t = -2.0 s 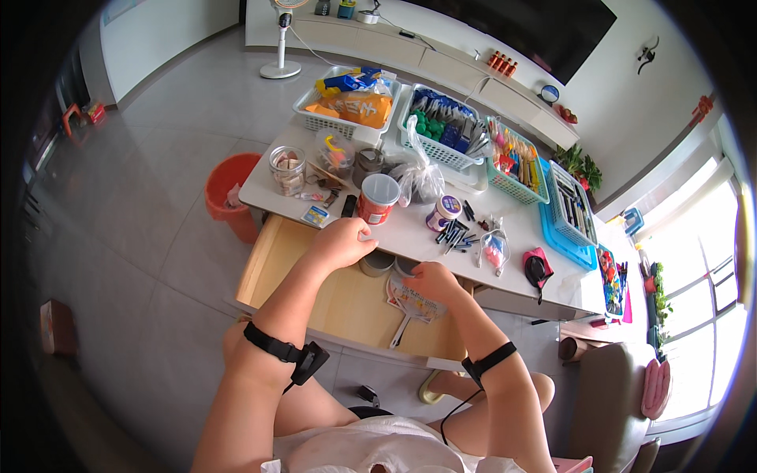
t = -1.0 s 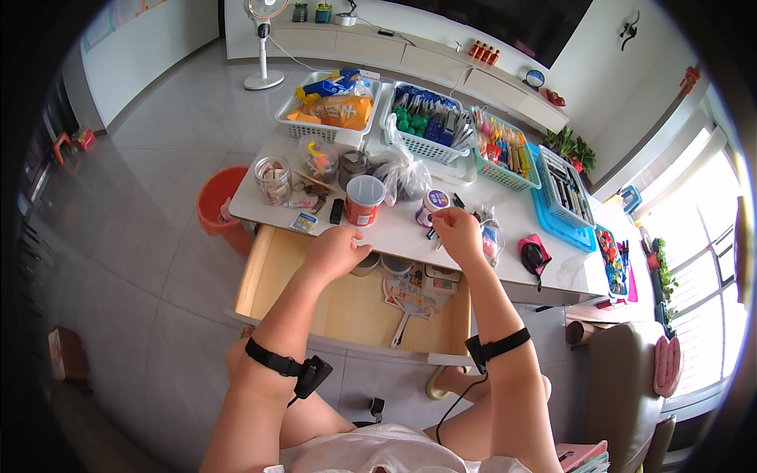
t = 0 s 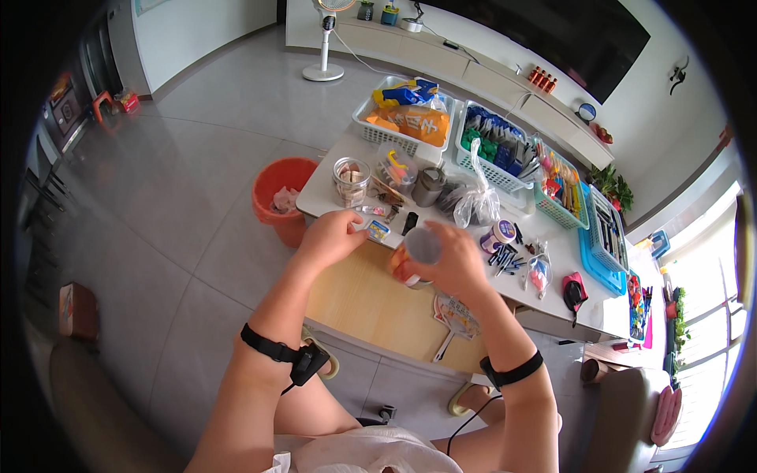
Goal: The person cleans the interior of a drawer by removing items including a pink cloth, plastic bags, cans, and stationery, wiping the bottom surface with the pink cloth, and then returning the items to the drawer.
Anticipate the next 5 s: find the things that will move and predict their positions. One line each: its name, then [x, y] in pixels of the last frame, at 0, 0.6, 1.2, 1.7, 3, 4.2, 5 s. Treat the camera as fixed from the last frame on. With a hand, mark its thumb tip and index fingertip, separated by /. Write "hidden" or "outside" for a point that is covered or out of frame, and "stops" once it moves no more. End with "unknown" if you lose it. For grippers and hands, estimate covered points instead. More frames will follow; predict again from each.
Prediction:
red plastic cup: [414, 254] [382, 267] [385, 253] [363, 242] stops
clear round jar: [350, 181] [350, 181] [352, 178] [349, 179] [369, 249] [354, 245] [354, 245]
white round can: [454, 284] [454, 284] [454, 284] [454, 284] [454, 284] [446, 281] [433, 275]
left hand: [369, 234]/[360, 223] [368, 233]/[359, 222] [352, 204]/[341, 192] [350, 200]/[345, 186] [356, 219]/[348, 213] [356, 233]/[347, 220] [335, 221]/[325, 212]
right hand: [413, 264]/[433, 226] [378, 284]/[381, 267] [382, 283]/[385, 278] [382, 181]/[387, 183] [379, 261]/[380, 276] [438, 287]/[454, 275] [400, 197]/[403, 197]

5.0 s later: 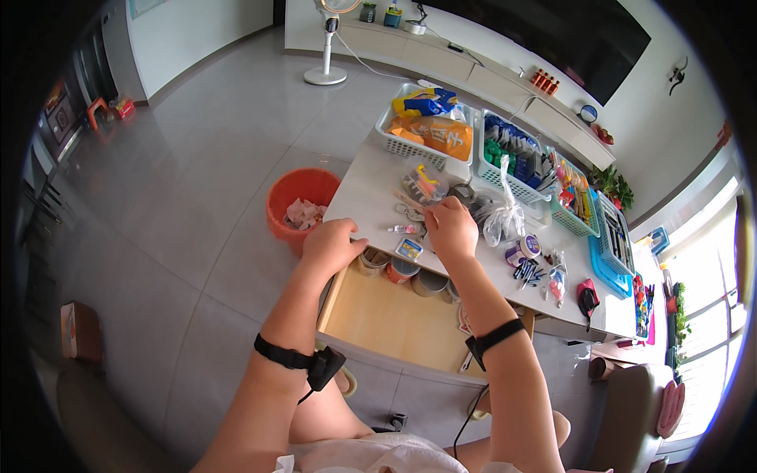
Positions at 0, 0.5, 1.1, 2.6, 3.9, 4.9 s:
wooden comb: [412, 203] [357, 279] hidden hidden hidden hidden
bunch of small items (key ring, small box, black clip): [408, 235] [408, 235] [408, 235] [418, 237] [422, 266] [350, 328]
left hand: [365, 241]/[352, 231] [359, 237]/[345, 228] [368, 243]/[354, 233] [408, 250]/[404, 239] [413, 266]/[410, 269] [388, 251]/[377, 242]
right hand: [430, 216]/[433, 215] [362, 287]/[363, 290] [443, 289]/[458, 283] [426, 243]/[418, 212] [415, 250]/[416, 250] [352, 324]/[351, 310]

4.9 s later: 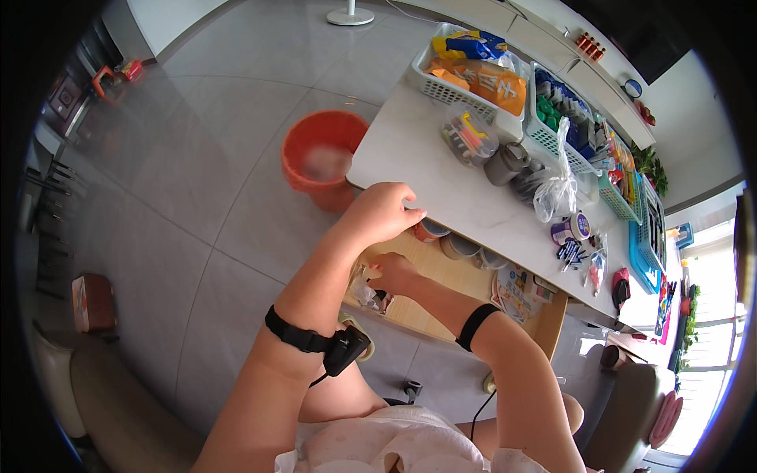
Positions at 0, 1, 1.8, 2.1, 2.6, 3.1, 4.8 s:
clear plastic box with yellow handle: [470, 136] [458, 137] [415, 266] [401, 253] [403, 258] [460, 285] [489, 266]
white round can: [492, 258] [492, 258] [492, 258] [492, 258] [492, 258] [492, 258] [519, 282]
left hand: [421, 214]/[408, 201] [423, 200]/[414, 184] [400, 191]/[398, 181] [414, 198]/[406, 185] [410, 197]/[402, 186] [456, 250]/[446, 244] [490, 280]/[488, 271]
right hand: [372, 288]/[372, 272] [464, 141]/[478, 126] [427, 289]/[433, 257] [410, 281]/[414, 252] [415, 284]/[421, 259] [455, 306]/[475, 292] [509, 297]/[509, 303]

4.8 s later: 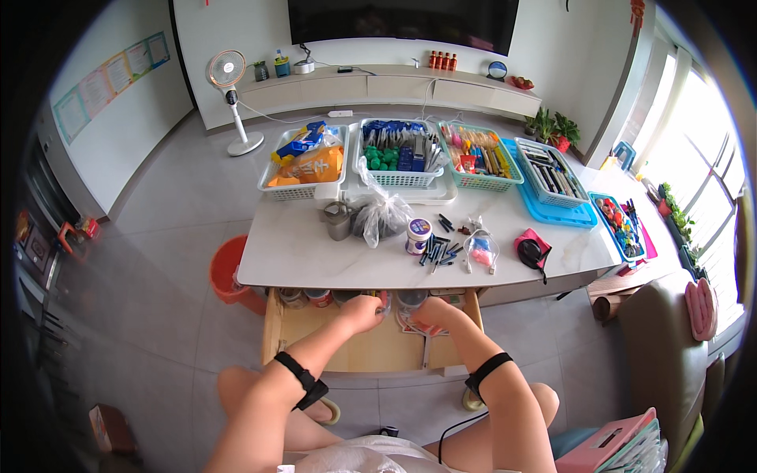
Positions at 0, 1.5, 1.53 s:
knotted plastic bag with dark contents: [381, 216] [356, 328] [357, 334]
left hand: [381, 313]/[379, 306] [355, 304]/[349, 306] [354, 313]/[348, 314]
right hand: [410, 319]/[417, 324] [402, 268]/[405, 273] [402, 268]/[405, 272]

